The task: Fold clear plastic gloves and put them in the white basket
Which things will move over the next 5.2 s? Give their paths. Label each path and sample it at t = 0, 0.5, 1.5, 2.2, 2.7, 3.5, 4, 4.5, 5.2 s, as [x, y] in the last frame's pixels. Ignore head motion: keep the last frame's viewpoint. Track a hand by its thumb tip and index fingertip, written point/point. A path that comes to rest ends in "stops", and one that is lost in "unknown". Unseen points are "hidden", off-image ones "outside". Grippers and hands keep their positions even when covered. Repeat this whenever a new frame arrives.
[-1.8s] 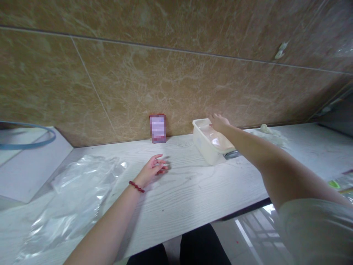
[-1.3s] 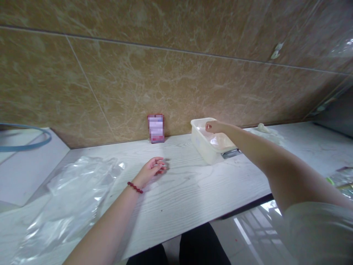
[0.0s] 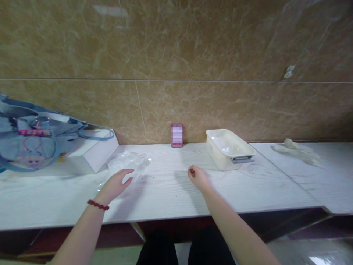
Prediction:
left hand: [133, 177]/[134, 170] [122, 183]/[119, 173] [109, 196]/[116, 190] [115, 192]/[115, 193] [115, 187]/[117, 186] [121, 189]/[121, 186] [118, 184]/[120, 181] [117, 186]/[116, 181] [110, 169]/[109, 171]
right hand: [190, 172]/[188, 173] [190, 171]/[189, 171] [191, 172]/[190, 172] [191, 172]/[190, 172] [149, 182]/[146, 179] [127, 186]/[129, 184] [127, 191]/[126, 183] [127, 187]/[127, 180] [129, 198]/[121, 200]

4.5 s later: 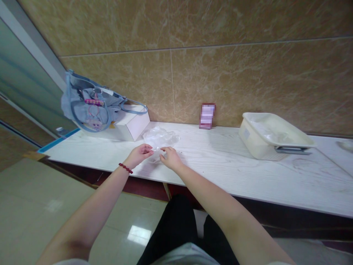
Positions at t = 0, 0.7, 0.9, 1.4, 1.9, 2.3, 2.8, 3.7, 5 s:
clear plastic glove: [159, 144] [156, 143] [151, 138] [155, 132] [160, 124] [192, 142] [205, 133] [208, 143] [204, 147]
left hand: [154, 153]/[152, 149] [148, 138]/[147, 140] [143, 122]/[142, 123] unknown
right hand: [161, 155]/[161, 150] [162, 165]/[156, 164] [160, 168]/[152, 166] [162, 165]/[157, 163] [180, 135]/[182, 125] [200, 123]/[200, 112] [216, 116]/[215, 118] [221, 147]/[219, 145] [223, 143]/[220, 141]

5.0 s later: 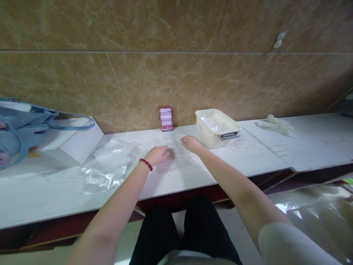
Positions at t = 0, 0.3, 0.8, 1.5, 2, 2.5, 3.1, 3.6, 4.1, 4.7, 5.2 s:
clear plastic glove: [167, 150] [167, 146] [165, 147] [167, 147] [170, 146] [172, 146] [173, 146] [173, 146] [173, 146] [173, 146] [170, 149]
left hand: [169, 153]/[168, 148] [177, 151]/[173, 144] [175, 155]/[170, 147] [176, 155]/[173, 146] [178, 152]/[177, 145] [174, 146]/[174, 138] [173, 146]/[174, 146] [172, 146]/[172, 148] [175, 148]/[175, 145] [175, 154]/[174, 148] [151, 148]/[149, 146]
right hand: [183, 142]/[180, 141] [176, 139]/[172, 137] [171, 139]/[168, 136] [185, 137]/[187, 136] [182, 139]/[183, 136] [183, 144]/[180, 138] [181, 147]/[180, 142] [178, 151]/[179, 143] [177, 153]/[178, 144] stops

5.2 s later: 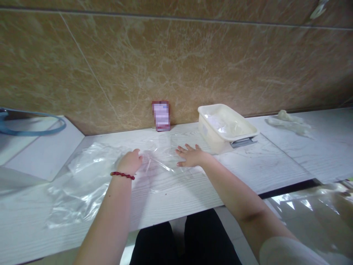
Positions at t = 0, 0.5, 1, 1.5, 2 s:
left hand: [142, 156]/[140, 151] [139, 156]/[138, 157] [152, 150]/[150, 152] [160, 156]/[161, 155] [147, 151]/[151, 148]
right hand: [176, 165]/[175, 151] [176, 160]/[174, 150] [162, 158]/[159, 150] [165, 159]/[157, 150] [165, 159]/[161, 161]

